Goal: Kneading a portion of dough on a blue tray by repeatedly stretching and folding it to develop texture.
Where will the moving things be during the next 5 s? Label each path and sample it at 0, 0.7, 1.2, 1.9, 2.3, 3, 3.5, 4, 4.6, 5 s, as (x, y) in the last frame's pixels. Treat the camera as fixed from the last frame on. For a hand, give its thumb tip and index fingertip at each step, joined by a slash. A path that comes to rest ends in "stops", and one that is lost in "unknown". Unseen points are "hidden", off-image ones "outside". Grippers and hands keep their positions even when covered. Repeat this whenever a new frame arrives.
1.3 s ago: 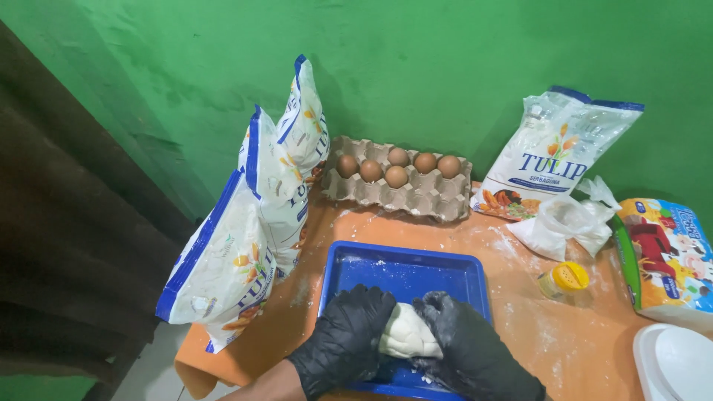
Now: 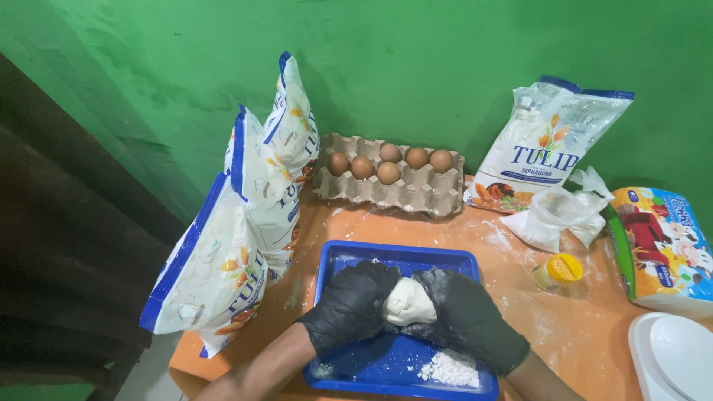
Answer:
white dough ball: (409, 303) (420, 290) (426, 302) (401, 311) (392, 306) (373, 300) (375, 287) (395, 282) (404, 301) (399, 312)
left hand: (390, 312)/(392, 289) (443, 337)/(419, 258) (447, 330)/(441, 267) (399, 272)/(396, 271) (397, 283)/(386, 254) (357, 247)/(361, 265) (345, 247)/(362, 233) (403, 318)/(413, 250) (385, 321)/(415, 261) (405, 355)/(404, 300)
right hand: (396, 325)/(402, 288) (432, 317)/(459, 282) (436, 307)/(444, 269) (413, 281)/(399, 271) (398, 281)/(383, 272) (382, 302)/(379, 255) (368, 305)/(379, 254) (367, 309)/(397, 242) (398, 278)/(383, 236) (395, 284)/(405, 291)

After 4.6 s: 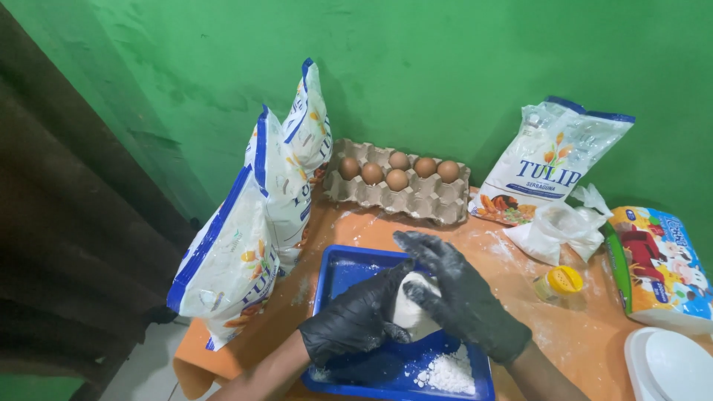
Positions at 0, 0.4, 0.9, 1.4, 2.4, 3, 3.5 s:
white dough ball: (414, 305) (407, 317) (418, 302) (414, 306) (416, 321) (405, 310) (406, 310)
left hand: (394, 324)/(426, 267) (412, 359)/(412, 306) (417, 330)/(412, 271) (422, 345)/(408, 265) (425, 347)/(408, 266) (407, 328)/(392, 257) (387, 314)/(398, 281)
right hand: (410, 283)/(396, 241) (404, 289)/(413, 297) (432, 276)/(431, 256) (443, 281)/(412, 266) (426, 298)/(424, 280) (398, 365)/(422, 262) (406, 326)/(416, 283)

